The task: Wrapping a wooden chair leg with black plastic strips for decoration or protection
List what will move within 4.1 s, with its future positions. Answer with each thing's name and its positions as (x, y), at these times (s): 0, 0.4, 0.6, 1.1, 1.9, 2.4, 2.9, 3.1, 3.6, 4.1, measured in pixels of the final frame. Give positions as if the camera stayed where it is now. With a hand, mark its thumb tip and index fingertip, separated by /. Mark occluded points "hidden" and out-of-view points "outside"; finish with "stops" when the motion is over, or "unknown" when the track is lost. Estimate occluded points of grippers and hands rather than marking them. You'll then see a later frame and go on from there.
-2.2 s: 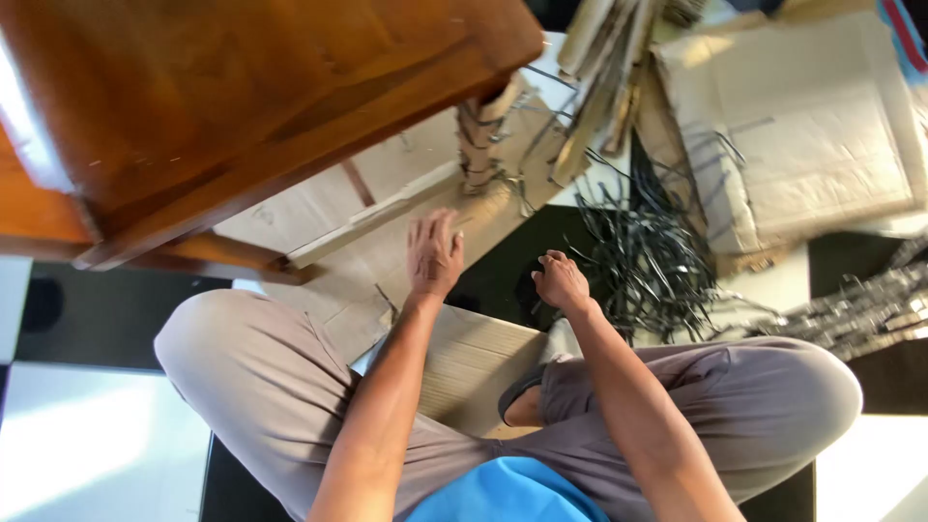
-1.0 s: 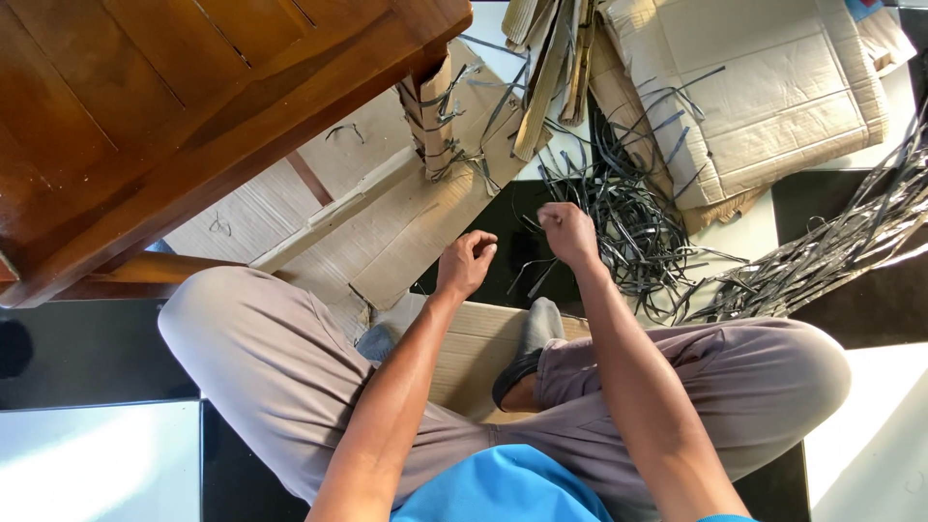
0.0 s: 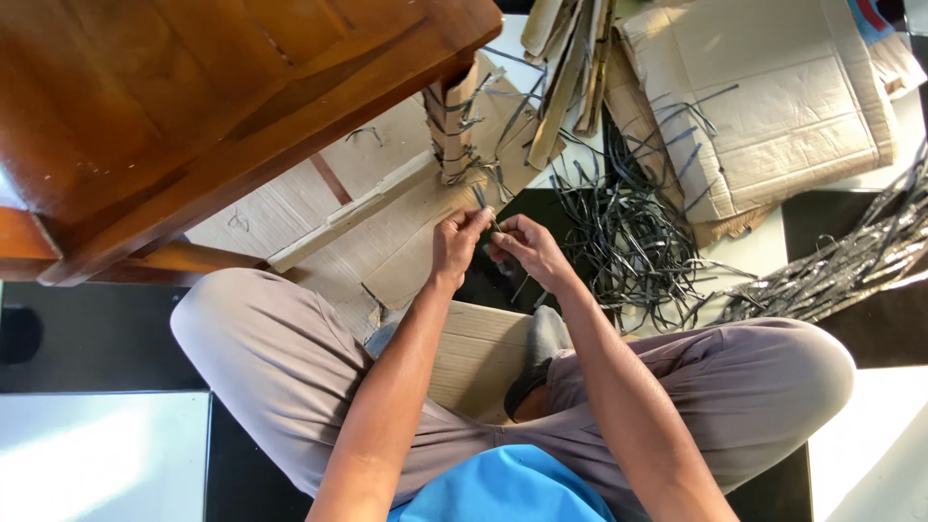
black plastic strip: (487, 212) (453, 218) (463, 234) (447, 218) (414, 238) (421, 238) (414, 198) (415, 187) hidden hidden
left hand: (491, 212)/(490, 218) (425, 194)/(426, 199) (385, 182)/(386, 186) (398, 195)/(393, 180) (398, 174)/(393, 173) (403, 167)/(399, 166) (405, 174)/(402, 172) (405, 177)/(402, 174) (404, 178)/(395, 174) (402, 175)/(395, 178)
right hand: (494, 235)/(496, 232) (480, 236)/(483, 245) (476, 241)/(478, 249) (451, 225)/(450, 228) (417, 192)/(416, 189) (419, 195)/(415, 191) (416, 196)/(416, 211) (417, 182)/(417, 202) (402, 152)/(408, 166) (403, 132)/(405, 148)

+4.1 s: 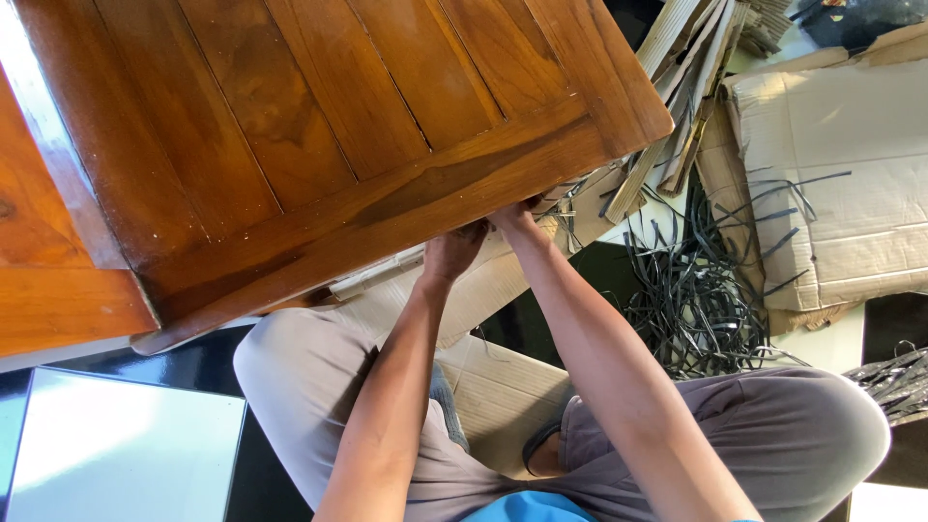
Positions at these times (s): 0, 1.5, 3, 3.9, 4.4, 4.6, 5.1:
left hand: (482, 222)/(471, 222) (481, 216)/(475, 211) (493, 241)/(496, 237) (492, 241)/(495, 238) (487, 236)/(494, 232) (483, 235)/(493, 231) (502, 238)/(492, 223)
right hand: (495, 184)/(490, 196) (498, 234)/(503, 238) (502, 251)/(501, 247) (507, 249)/(509, 239) (494, 244)/(495, 243) (491, 245)/(492, 242) (498, 235)/(500, 237)

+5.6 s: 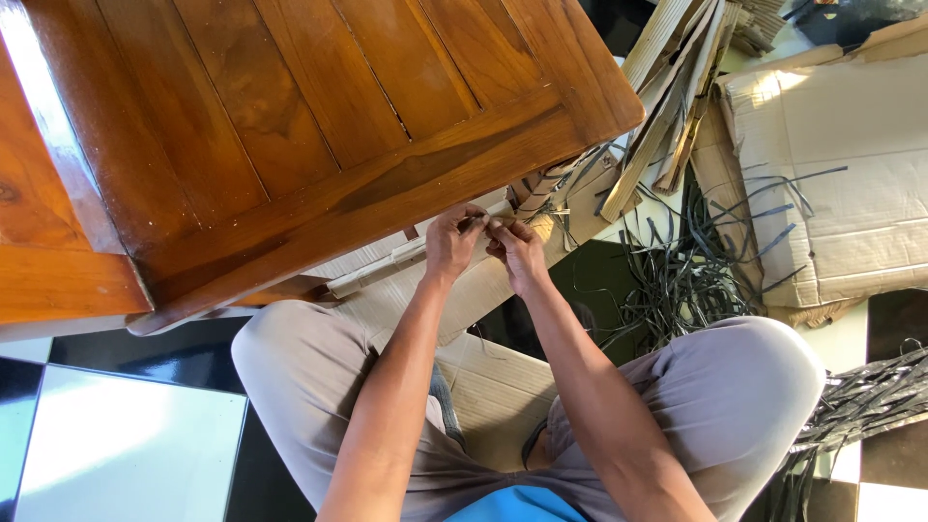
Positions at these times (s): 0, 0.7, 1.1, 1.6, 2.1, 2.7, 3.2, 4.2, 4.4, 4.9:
left hand: (485, 220)/(487, 216) (470, 215)/(463, 213) (476, 218)/(478, 218) (485, 221)/(484, 211) (486, 226)/(478, 217) (484, 230)/(484, 222) (490, 231)/(482, 210) (485, 230)/(485, 224) stops
right hand: (491, 222)/(492, 226) (489, 245)/(488, 243) (499, 243)/(494, 240) (498, 242)/(498, 240) (488, 240)/(490, 231) (490, 237)/(486, 232) (492, 239)/(485, 233) (493, 228)/(494, 222) (491, 232)/(486, 225) (488, 234)/(486, 228)

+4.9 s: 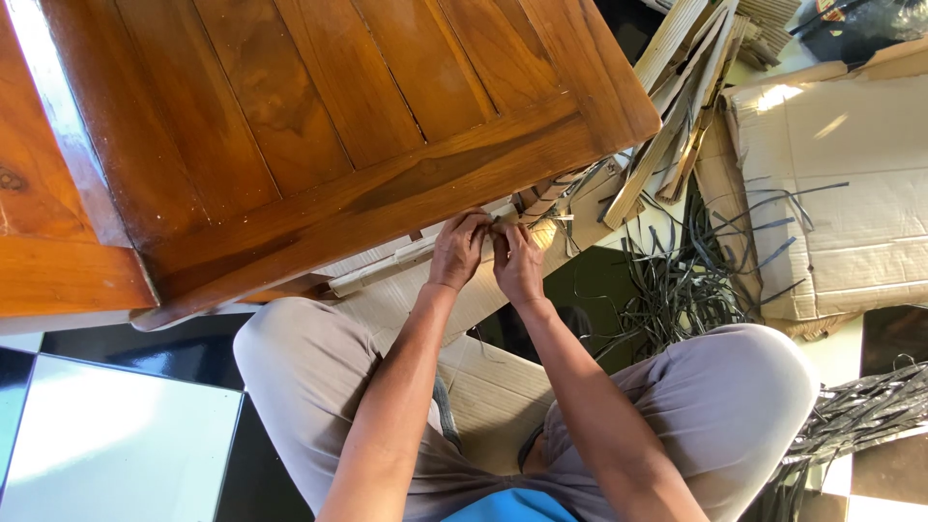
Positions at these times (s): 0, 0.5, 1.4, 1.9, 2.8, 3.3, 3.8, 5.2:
right hand: (495, 235)/(493, 228) (493, 230)/(492, 227) (489, 230)/(491, 230) (492, 233)/(490, 232) (494, 247)/(493, 243) (496, 241)/(493, 243) (493, 240)/(492, 243) (509, 258)/(507, 261)

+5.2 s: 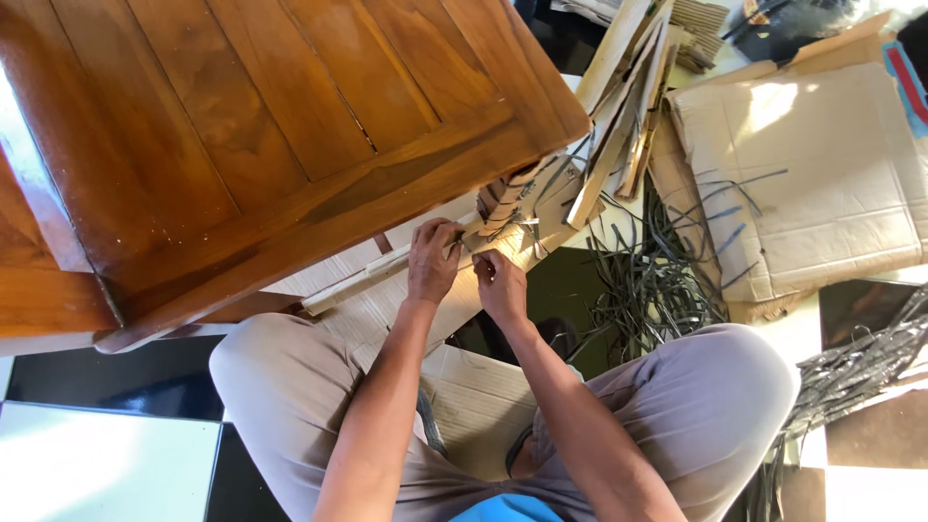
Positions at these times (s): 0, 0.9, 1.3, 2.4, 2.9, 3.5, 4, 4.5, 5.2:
black plastic strip: hidden hidden hidden hidden hidden (545, 304) (484, 318) (472, 312) (420, 279)
left hand: (462, 247)/(462, 229) (552, 342)/(554, 336) (576, 365)/(578, 359) (586, 306)/(583, 304) (543, 276)/(554, 288) (467, 325)/(477, 330) (483, 371)/(486, 377) (471, 380)/(469, 385) (391, 267)/(387, 253)
right hand: (478, 262)/(476, 265) (584, 348)/(582, 342) (610, 367)/(614, 362) (613, 319)/(613, 303) (552, 337)/(554, 344) (547, 311)/(527, 329) (479, 327)/(471, 334) (475, 325)/(473, 330) (417, 284)/(414, 277)

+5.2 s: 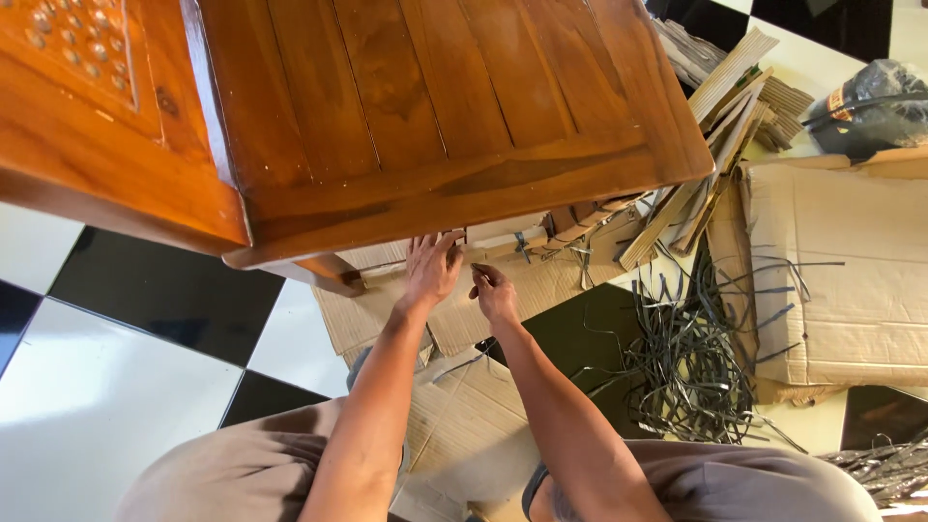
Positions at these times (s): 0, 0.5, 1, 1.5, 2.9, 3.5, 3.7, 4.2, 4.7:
black plastic strip: (478, 271) (477, 327) (472, 274) (472, 253) (470, 253) (471, 261) (472, 260) (478, 251) (478, 248)
right hand: (475, 274)/(472, 268) (474, 264)/(471, 261) (469, 276)/(469, 282) (476, 223)/(473, 237) (460, 267)/(463, 259) (479, 285)/(475, 288) (482, 283)/(477, 279) (475, 273)/(471, 265) (478, 250)/(479, 249)

